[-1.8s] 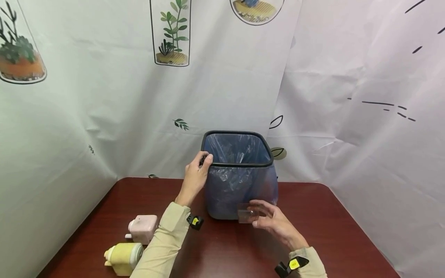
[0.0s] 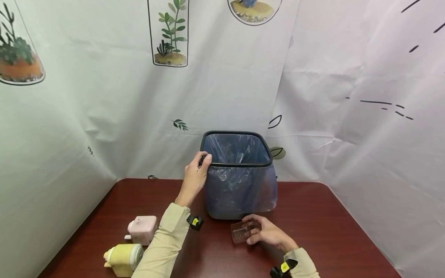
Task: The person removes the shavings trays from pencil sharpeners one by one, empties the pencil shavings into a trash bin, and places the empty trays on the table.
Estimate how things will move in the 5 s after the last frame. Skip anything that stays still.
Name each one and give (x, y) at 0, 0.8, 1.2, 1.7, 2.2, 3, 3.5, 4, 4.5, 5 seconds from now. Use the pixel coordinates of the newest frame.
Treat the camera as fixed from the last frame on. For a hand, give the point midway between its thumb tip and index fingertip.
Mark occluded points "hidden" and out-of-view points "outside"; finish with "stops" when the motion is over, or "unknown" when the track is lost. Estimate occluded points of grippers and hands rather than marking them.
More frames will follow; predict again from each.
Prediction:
yellow pencil sharpener: (124, 259) (124, 259) (124, 259) (124, 259) (124, 259) (128, 257) (131, 256) (129, 259) (135, 257) (155, 253)
right hand: (242, 234) (243, 237) (244, 240) (245, 241) (245, 239) (231, 228) (199, 239) (174, 255) (168, 262) (165, 260)

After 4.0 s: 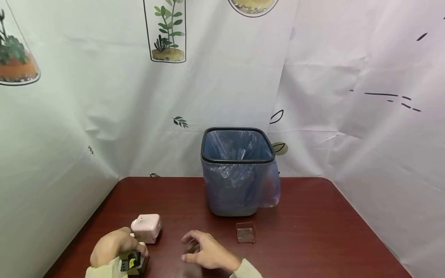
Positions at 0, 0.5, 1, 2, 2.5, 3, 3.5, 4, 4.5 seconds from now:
yellow pencil sharpener: (132, 259) (137, 258) (157, 254) (169, 245) (169, 247) (168, 251) stops
left hand: (134, 253) (139, 248) (162, 250) (176, 242) (174, 242) (170, 250) (166, 251) stops
right hand: (177, 254) (171, 262) (169, 260) (177, 255) (177, 258) (176, 263) (177, 264) stops

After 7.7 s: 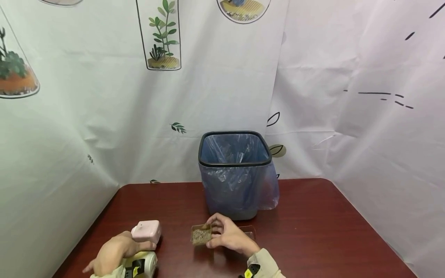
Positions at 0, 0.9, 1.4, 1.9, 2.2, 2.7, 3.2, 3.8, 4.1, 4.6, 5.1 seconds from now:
clear yellow shavings tray: (202, 235) (205, 234) (210, 231) (213, 231) (212, 234) (211, 234) (213, 230) (215, 224) (216, 221) (216, 215) (215, 210)
left hand: (136, 245) (149, 189) (175, 166) (197, 160) (202, 160) stops
right hand: (202, 239) (205, 238) (211, 234) (212, 234) (212, 237) (211, 237) (213, 234) (216, 226) (217, 222) (217, 216) (216, 211)

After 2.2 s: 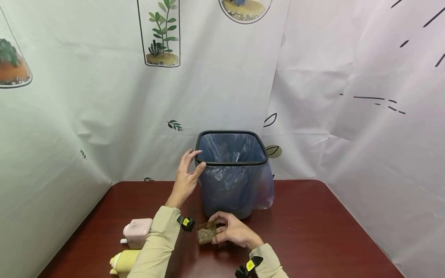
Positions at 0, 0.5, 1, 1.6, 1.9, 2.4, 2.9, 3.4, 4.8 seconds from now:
clear yellow shavings tray: (207, 232) (206, 232) (207, 229) (210, 223) (211, 219) (212, 214) (211, 208) (212, 203) (217, 178)
right hand: (207, 236) (206, 235) (208, 232) (211, 225) (212, 221) (213, 215) (212, 210) (214, 203) (219, 177)

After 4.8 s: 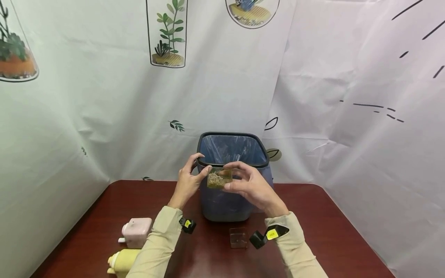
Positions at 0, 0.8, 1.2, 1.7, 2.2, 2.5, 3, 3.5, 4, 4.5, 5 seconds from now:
clear yellow shavings tray: (220, 178) (221, 158) (222, 151) (228, 147) (227, 146) (227, 145) (226, 144) (226, 145) (226, 145) (221, 148) (218, 159)
right hand: (222, 178) (223, 157) (223, 149) (225, 147) (222, 146) (223, 147) (221, 149) (220, 148) (224, 145) (224, 146) (222, 158)

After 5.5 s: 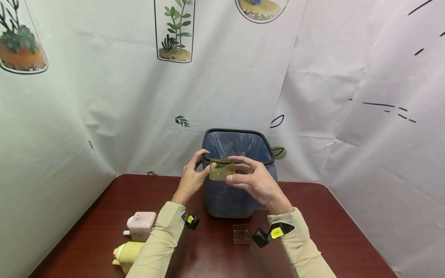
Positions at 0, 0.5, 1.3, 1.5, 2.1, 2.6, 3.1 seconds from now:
clear yellow shavings tray: (222, 170) (218, 185) (216, 213) (215, 219) (214, 231) (215, 233) (216, 237)
right hand: (225, 169) (220, 186) (216, 214) (213, 221) (212, 233) (214, 236) (219, 242)

